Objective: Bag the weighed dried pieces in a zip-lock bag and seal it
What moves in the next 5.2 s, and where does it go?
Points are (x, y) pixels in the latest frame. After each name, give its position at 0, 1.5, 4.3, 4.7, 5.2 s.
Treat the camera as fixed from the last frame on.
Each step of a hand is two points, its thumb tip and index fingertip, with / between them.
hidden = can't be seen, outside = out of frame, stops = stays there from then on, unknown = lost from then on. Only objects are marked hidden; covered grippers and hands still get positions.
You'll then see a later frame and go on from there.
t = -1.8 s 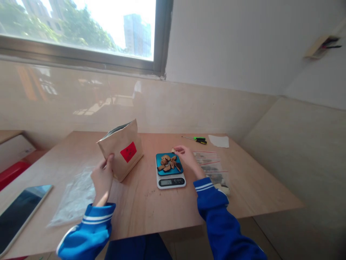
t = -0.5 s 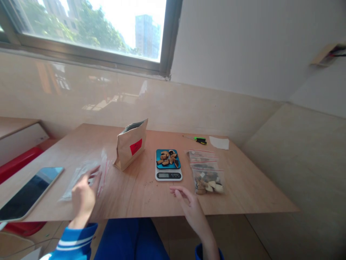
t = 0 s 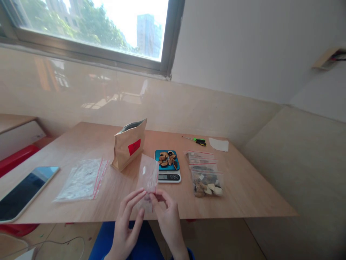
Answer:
pile of dried brown slices: (168, 159) (166, 158) (169, 160) (149, 165) (142, 171)
small dried slice: hidden hidden hidden (169, 154) (161, 155)
left hand: (141, 207)/(144, 193) (132, 175)/(132, 176) (131, 174)/(132, 173) (135, 175)/(135, 176) (130, 175)/(131, 177)
right hand: (150, 193)/(147, 196) (165, 161)/(169, 159) (164, 159)/(165, 156) (145, 165)/(145, 159) (169, 154)/(167, 150)

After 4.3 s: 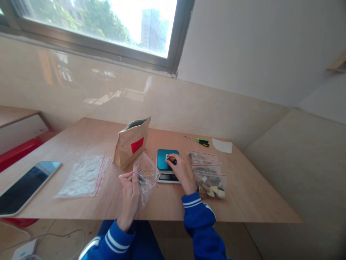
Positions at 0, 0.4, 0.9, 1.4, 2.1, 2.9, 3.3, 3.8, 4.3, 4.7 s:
clear zip-lock bag: (145, 178) (147, 181) (145, 179) (147, 179) (149, 188) (165, 190) (163, 192) (161, 196) (165, 197) (165, 198)
pile of dried brown slices: (172, 160) (153, 166) (145, 171) (147, 172) (152, 186) (164, 192) (159, 195) (156, 199) (163, 196) (163, 198)
small dried slice: hidden (174, 156) (165, 156) (156, 157) hidden hidden hidden hidden hidden hidden
left hand: (134, 173)/(134, 172) (138, 175)/(137, 175) (133, 175)/(133, 176) (136, 173)/(135, 174) (139, 170)/(144, 173) (143, 170)/(145, 163) (141, 172)/(143, 176) (135, 170)/(138, 174) (142, 177)/(142, 176) (138, 182)/(138, 179)
right hand: (167, 159)/(168, 157) (149, 166)/(148, 159) (172, 154)/(170, 150) (161, 159)/(159, 148) (167, 163)/(168, 165) (191, 171)/(190, 175) (190, 181)/(185, 184) (192, 186)/(185, 186) (197, 187)/(188, 187) (198, 190)/(191, 189)

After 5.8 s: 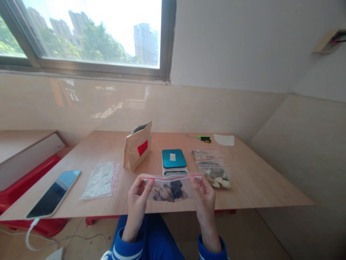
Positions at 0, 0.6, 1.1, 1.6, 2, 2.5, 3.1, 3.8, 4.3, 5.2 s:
clear zip-lock bag: (170, 190) (170, 193) (168, 193) (169, 195) (170, 193) (170, 193) (169, 193) (169, 193) (166, 193) (218, 187)
pile of dried brown slices: (169, 191) (169, 195) (167, 195) (167, 196) (169, 195) (169, 194) (168, 195) (168, 195) (166, 196) (216, 190)
left hand: (152, 180)/(152, 182) (151, 181)/(151, 183) (156, 184)/(155, 181) (156, 184)/(155, 183) (161, 186)/(160, 181) (163, 183)/(162, 183) (161, 183)/(160, 182) (166, 186)/(166, 187) (164, 185)/(164, 185) (163, 169)/(175, 176)
right hand: (190, 178)/(189, 180) (192, 180)/(191, 182) (181, 183)/(178, 184) (182, 183)/(181, 186) (175, 184)/(173, 185) (176, 184)/(173, 184) (178, 181)/(176, 183) (175, 184)/(173, 187) (170, 185)/(168, 186) (225, 172)/(221, 172)

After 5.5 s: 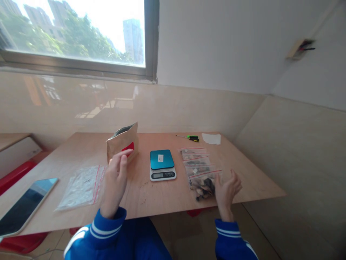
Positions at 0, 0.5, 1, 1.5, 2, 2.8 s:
brown paper pouch with red label: (123, 144) (122, 149) (130, 162) (131, 166) (127, 162) (130, 155)
clear zip-lock bag: (205, 186) (201, 168) (196, 169) stops
pile of dried brown slices: (204, 189) (201, 170) (197, 172) stops
left hand: (124, 157)/(132, 152) (120, 133)/(118, 130) (124, 155)/(127, 149) (141, 176)/(145, 164) (132, 163)/(135, 155) (124, 144)/(127, 140)
right hand: (215, 172)/(229, 169) (193, 165)/(203, 161) (135, 168)/(130, 172) unknown

